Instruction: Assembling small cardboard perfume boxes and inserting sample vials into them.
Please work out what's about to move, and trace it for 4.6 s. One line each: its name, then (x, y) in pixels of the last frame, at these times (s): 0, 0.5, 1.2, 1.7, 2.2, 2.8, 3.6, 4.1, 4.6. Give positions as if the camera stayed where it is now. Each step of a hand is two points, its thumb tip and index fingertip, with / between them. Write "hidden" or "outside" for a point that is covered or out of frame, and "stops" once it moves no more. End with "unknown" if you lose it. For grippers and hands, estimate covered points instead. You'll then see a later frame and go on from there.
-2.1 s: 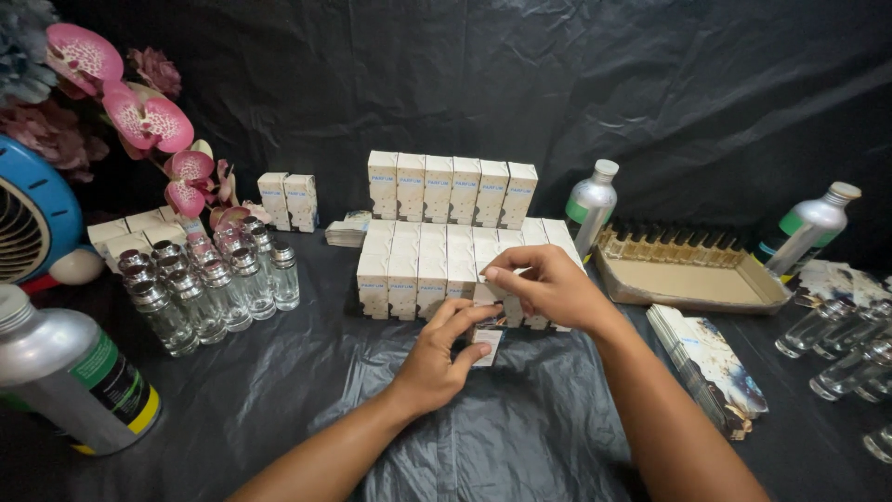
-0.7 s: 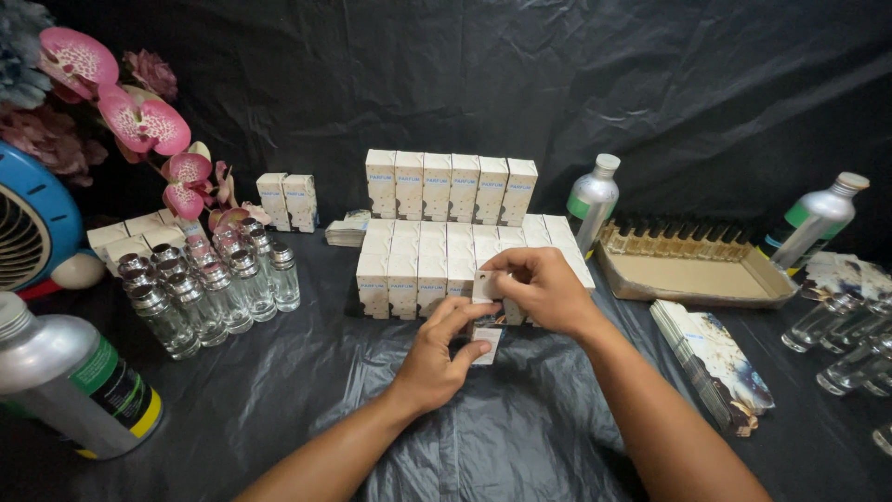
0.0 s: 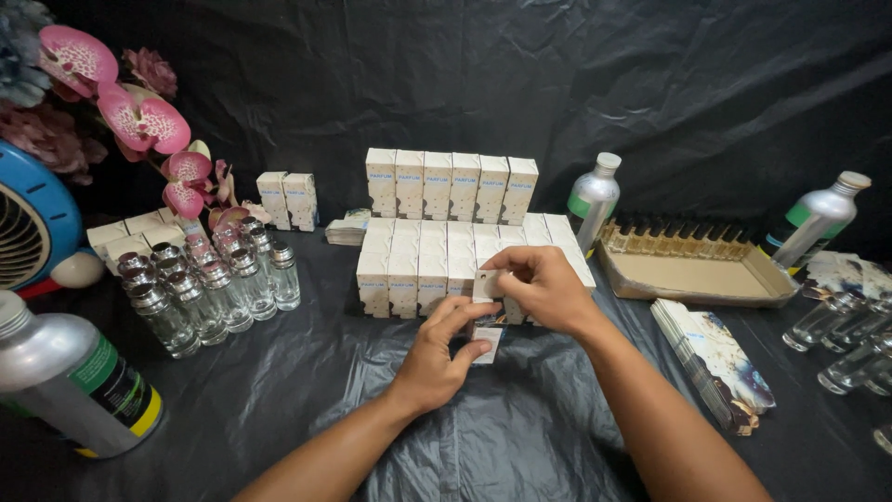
white patterned perfume box: (485, 322) (486, 322) (485, 324) (485, 324) (485, 325) (485, 325) (483, 332) (481, 331) (491, 341)
left hand: (486, 343)/(499, 308) (489, 340)/(500, 306) (489, 340)/(499, 308) (489, 340)/(500, 307) (490, 340)/(501, 305) (488, 341)/(500, 307) (489, 341)/(468, 316) (483, 338)/(471, 309) (496, 355)/(478, 310)
right hand: (501, 276)/(484, 276) (498, 275)/(485, 271) (485, 277)/(482, 275) (488, 276)/(485, 275) (487, 277)/(485, 275) (491, 278)/(484, 271) (495, 317)/(496, 308) (504, 342)/(483, 319) (510, 368)/(486, 306)

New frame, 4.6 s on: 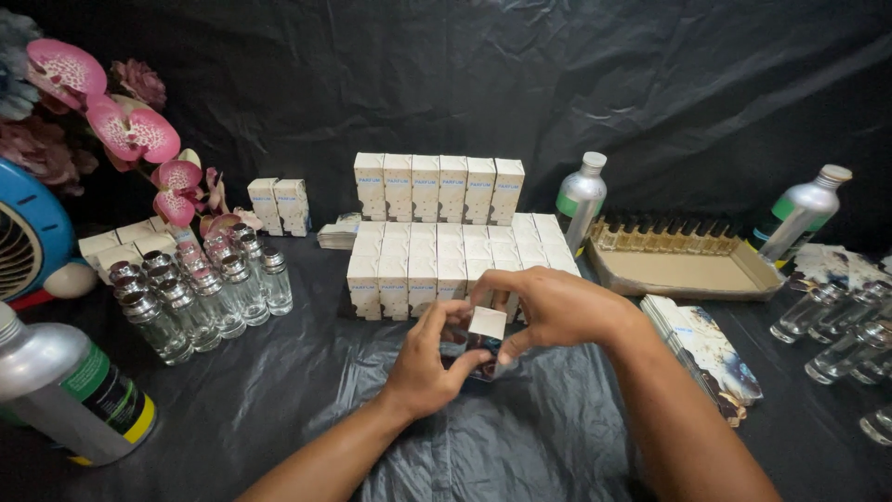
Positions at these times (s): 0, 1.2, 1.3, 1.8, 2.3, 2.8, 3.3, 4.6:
white patterned perfume box: (484, 342) (555, 187) (550, 185) (532, 190) stops
white patterned perfume box: (715, 351) (715, 351) (715, 351) (715, 351) (715, 351) (715, 351) (728, 348) (610, 280)
left hand: (487, 355)/(469, 311) (519, 180)/(527, 161) (519, 180)/(524, 158) (515, 181)/(522, 165) (517, 180)/(522, 162) (583, 185)/(581, 177) (683, 325)/(686, 315) (627, 273)/(580, 234)
right hand: (501, 368)/(476, 307) (566, 183)/(564, 153) (557, 179)/(555, 151) (539, 180)/(532, 157) (539, 185)/(532, 160) (591, 185)/(589, 181) (704, 316)/(709, 313) (609, 296)/(602, 243)

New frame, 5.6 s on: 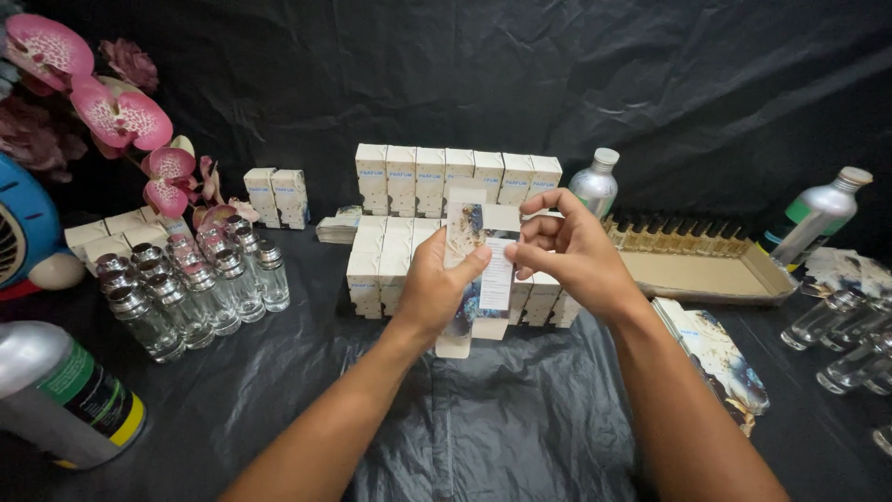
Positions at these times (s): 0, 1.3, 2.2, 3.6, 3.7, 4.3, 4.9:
white patterned perfume box: (478, 272) (470, 270) (491, 331) (473, 276) stops
left hand: (494, 246)/(493, 237) (480, 245)/(485, 234) (497, 313)/(484, 276) (483, 238)/(477, 257) stops
right hand: (509, 256)/(522, 210) (492, 292)/(492, 242) (504, 297)/(492, 243) (499, 244)/(507, 232) (492, 252)/(503, 235) (500, 255)/(510, 223) (497, 250)/(505, 225)

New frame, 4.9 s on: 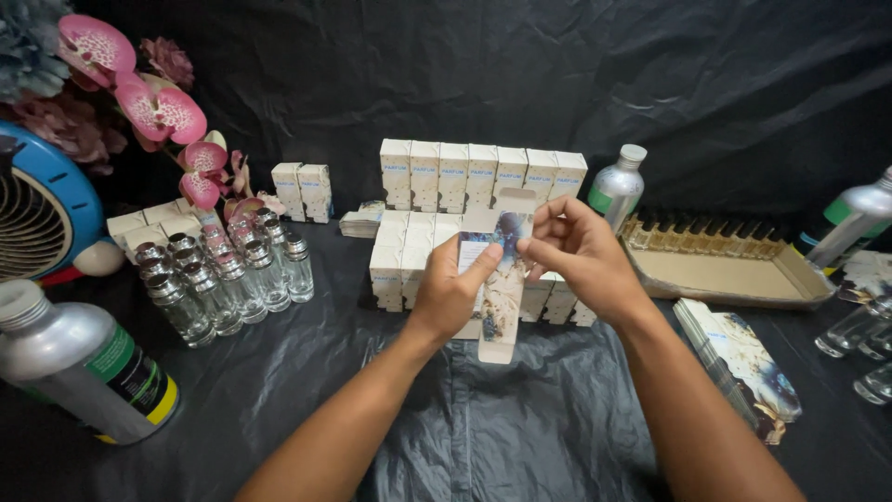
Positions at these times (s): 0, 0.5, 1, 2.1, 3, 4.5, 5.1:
white patterned perfume box: (496, 275) (491, 267) (506, 273) (515, 285) stops
left hand: (501, 236)/(501, 260) (499, 239)/(500, 243) (524, 285)/(503, 247) (530, 311)/(503, 245) (521, 312)/(496, 248) (522, 314)/(498, 251) (525, 317)/(500, 254)
right hand: (520, 247)/(529, 223) (515, 271)/(509, 264) (547, 221)/(534, 219) (521, 229)/(515, 228) (515, 228)/(510, 224) stops

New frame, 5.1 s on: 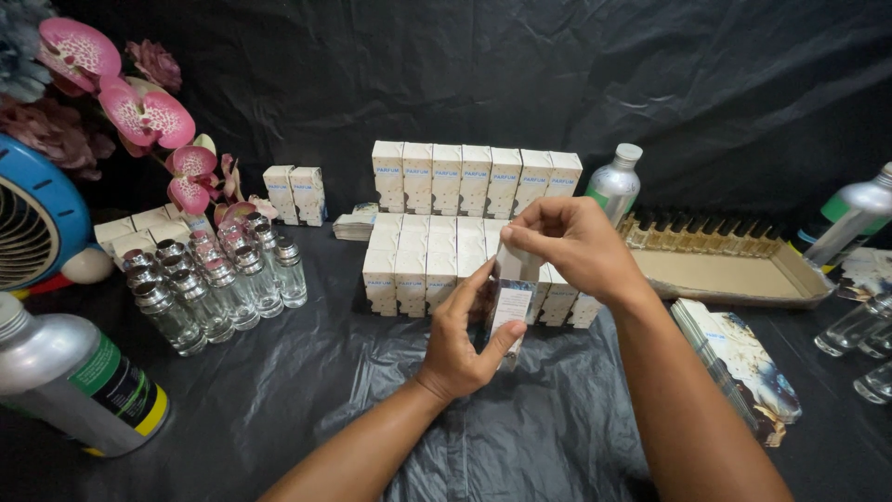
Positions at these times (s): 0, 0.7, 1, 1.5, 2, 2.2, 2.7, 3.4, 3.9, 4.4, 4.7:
left hand: (521, 325)/(495, 261) (520, 325)/(494, 263) (522, 329)/(490, 257) (513, 317)/(478, 247) (515, 320)/(482, 250) (518, 323)/(486, 252) (518, 324)/(487, 256) (517, 322)/(487, 254) (514, 317)/(480, 249) (528, 327)/(503, 252) (522, 319)/(507, 266)
right hand: (506, 235)/(504, 232) (522, 244)/(508, 231) (515, 231)/(507, 229) (534, 210)/(522, 216) (539, 199)/(517, 217) (515, 222)/(509, 230) (510, 232)/(507, 232) (524, 238)/(511, 231) (537, 230)/(516, 213) (513, 264)/(505, 233) (523, 221)/(510, 231)

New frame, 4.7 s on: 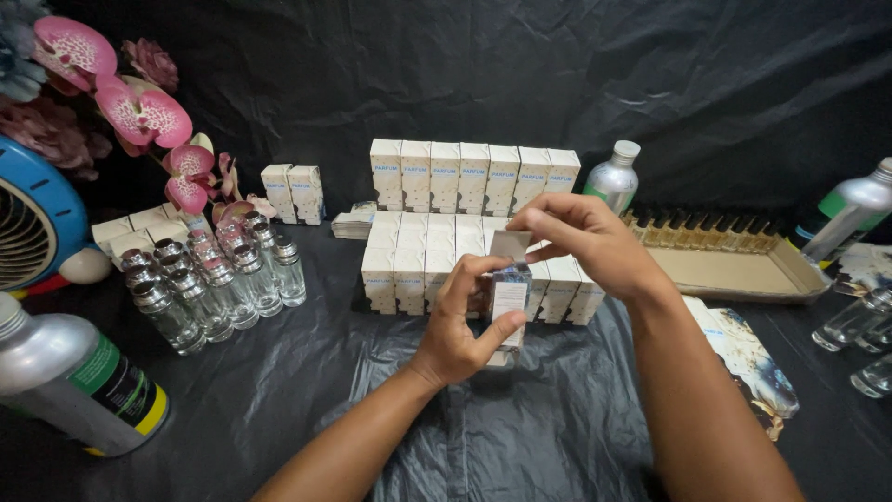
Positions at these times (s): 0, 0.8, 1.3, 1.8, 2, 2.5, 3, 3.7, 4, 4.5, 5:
white patterned perfume box: (507, 297) (500, 296) (491, 267) (569, 278) (620, 296) (652, 299) (641, 296) (584, 320) (522, 325) (501, 324) (498, 325)
small glass perfume vial with black cap: hidden hidden hidden hidden hidden (665, 236) (643, 228) (642, 216) (546, 294) hidden hidden
left hand: (520, 314)/(505, 262) (515, 303)/(492, 244) (478, 257)/(442, 247) (566, 325)/(544, 284) (628, 338)/(605, 295) (658, 327)/(639, 288) (651, 316)/(628, 276) (588, 349)/(574, 304) (529, 347)/(514, 312) (511, 347)/(496, 317) (506, 342)/(481, 284)
right hand: (521, 217)/(509, 227) (505, 256)/(503, 252) (511, 296)/(503, 239) (586, 299)/(589, 191) (630, 325)/(628, 223) (677, 229)/(666, 223) (655, 234)/(642, 222) (674, 199)/(673, 173) (556, 276)/(546, 262) (499, 315)/(498, 312) (530, 276)/(532, 274)

